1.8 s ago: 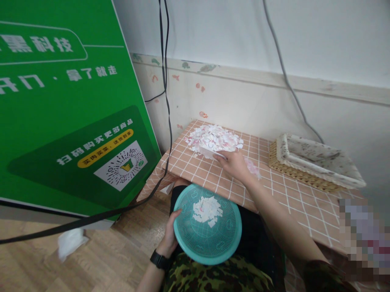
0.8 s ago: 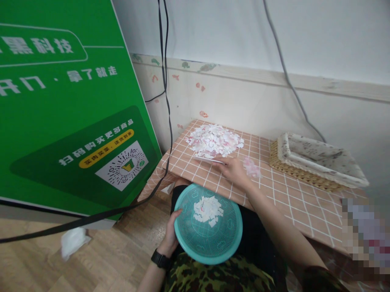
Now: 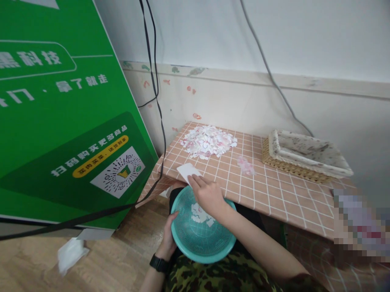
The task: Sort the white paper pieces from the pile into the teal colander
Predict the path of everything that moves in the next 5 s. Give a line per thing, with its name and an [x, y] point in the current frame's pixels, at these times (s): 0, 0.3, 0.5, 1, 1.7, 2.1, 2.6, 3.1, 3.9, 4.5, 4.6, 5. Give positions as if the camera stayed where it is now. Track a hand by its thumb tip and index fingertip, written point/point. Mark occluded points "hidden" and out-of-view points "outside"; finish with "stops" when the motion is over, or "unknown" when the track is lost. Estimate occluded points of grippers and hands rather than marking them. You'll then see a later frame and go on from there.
white scraper card: [190, 173] [231, 169] [248, 163] [229, 158] [222, 161] [217, 159] [218, 161] [218, 161] [218, 163] [219, 161] [217, 163] [219, 160]
right hand: [195, 187]/[188, 177] [236, 178]/[232, 168] [253, 168]/[251, 162] [234, 162]/[230, 158] [228, 161]/[225, 159] [223, 158]/[220, 157] [224, 159]/[221, 158] [223, 161]/[219, 159] stops

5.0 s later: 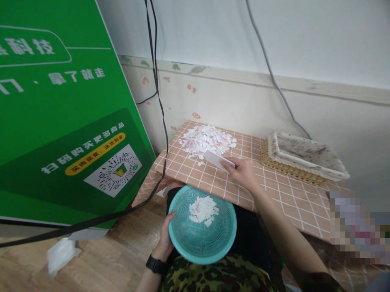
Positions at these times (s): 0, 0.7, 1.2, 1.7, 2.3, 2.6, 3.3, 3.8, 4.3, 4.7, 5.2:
teal plastic colander: [202, 225] [202, 224] [203, 225] [203, 224] [202, 225] [202, 225] [197, 221] [197, 219] stops
white scraper card: [219, 161] [221, 159] [213, 158] [209, 158] [210, 159] [212, 162] [208, 191] [210, 155] [206, 160] [212, 158] [215, 157]
small clump of white paper pieces: [200, 163] [200, 163] [200, 163] [200, 163] [200, 163] [200, 167] [194, 197] hidden hidden hidden hidden
left hand: [177, 213]/[181, 213] [176, 213]/[181, 212] [176, 213]/[181, 212] [176, 213]/[181, 212] [176, 213]/[181, 212] [177, 213]/[181, 212] [170, 208]/[174, 206] [170, 208]/[175, 206] [173, 208]/[178, 207] stops
right hand: [224, 163]/[220, 160] [226, 163]/[222, 159] [219, 161]/[215, 157] [216, 160]/[212, 157] [219, 161]/[214, 158] [219, 166]/[215, 165] [220, 196]/[212, 192] [218, 155]/[215, 156] [216, 165]/[207, 161] [220, 160]/[215, 159] [221, 161]/[215, 159]

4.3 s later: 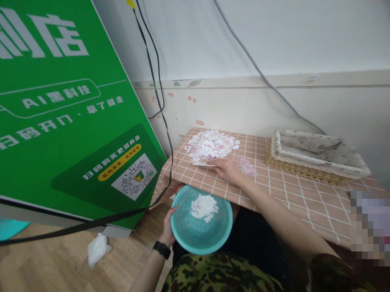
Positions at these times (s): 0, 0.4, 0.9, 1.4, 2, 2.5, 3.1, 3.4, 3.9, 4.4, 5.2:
white scraper card: [204, 162] [210, 161] [212, 160] [211, 158] [206, 163] [194, 174] [241, 162] [221, 161] [216, 156] [206, 158] [200, 155]
right hand: [214, 167]/[206, 164] [217, 162]/[213, 162] [218, 162]/[213, 161] [217, 161]/[214, 160] [214, 165]/[209, 164] [208, 183]/[198, 174] [243, 171]/[241, 162] [227, 164]/[224, 160] [221, 159]/[218, 156] [211, 157]/[209, 158] [205, 154]/[205, 156]

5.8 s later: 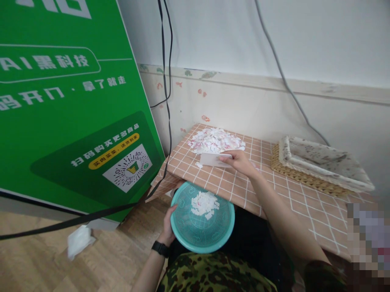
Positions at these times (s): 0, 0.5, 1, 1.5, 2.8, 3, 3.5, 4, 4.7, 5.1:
white scraper card: [214, 160] [217, 161] [221, 168] [228, 177] [212, 155] [212, 153] [208, 154] [207, 159] [204, 162] [206, 157]
loose white paper scraps: [199, 165] [202, 168] [207, 173] [210, 178] stops
right hand: [220, 158]/[218, 160] [224, 161]/[221, 162] [227, 169]/[222, 167] [236, 178]/[231, 177] [218, 153]/[216, 153] [217, 152]/[216, 153] [214, 153]/[212, 154] [213, 156]/[211, 158] [210, 159]/[209, 162] [211, 156]/[210, 158]

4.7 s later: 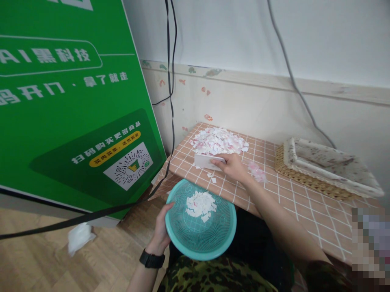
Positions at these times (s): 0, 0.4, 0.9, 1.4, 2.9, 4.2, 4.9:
white scraper card: [208, 162] [209, 158] [209, 158] [210, 158] [220, 166] [252, 171] [209, 156]
right hand: [214, 160]/[212, 163] [215, 157]/[213, 158] [215, 156]/[212, 158] [217, 157]/[214, 158] [226, 164]/[224, 167] [257, 171]/[257, 170] [215, 158]/[211, 157]

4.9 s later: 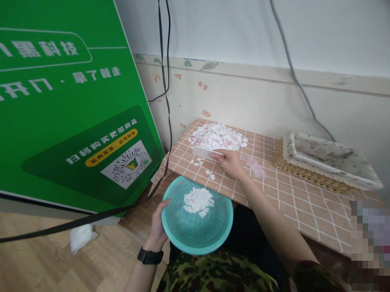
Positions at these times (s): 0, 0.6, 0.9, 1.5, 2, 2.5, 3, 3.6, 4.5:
teal plastic colander: [197, 215] [196, 216] [197, 216] [198, 216] [198, 215] [198, 215] [192, 213] [191, 213] [210, 223]
white scraper card: [207, 153] [204, 156] [211, 171] [229, 177] [228, 178] [221, 177] [204, 173] [215, 178] [236, 155]
loose white paper scraps: [210, 174] [210, 174] [210, 176] [208, 177] [207, 179] [203, 176] [198, 180] hidden hidden
left hand: [171, 203]/[176, 200] [170, 203]/[175, 200] [170, 203]/[176, 200] [172, 203]/[177, 201] [172, 203]/[177, 200] [172, 202]/[178, 200] [166, 200]/[170, 198] [165, 200]/[169, 197] [185, 208]/[189, 208]
right hand: [213, 155]/[209, 154] [212, 158]/[207, 159] [219, 171]/[213, 170] [237, 183]/[232, 180] [237, 184]/[231, 179] [230, 183]/[226, 180] [214, 178]/[208, 174] [225, 184]/[219, 180] [244, 156]/[242, 155]

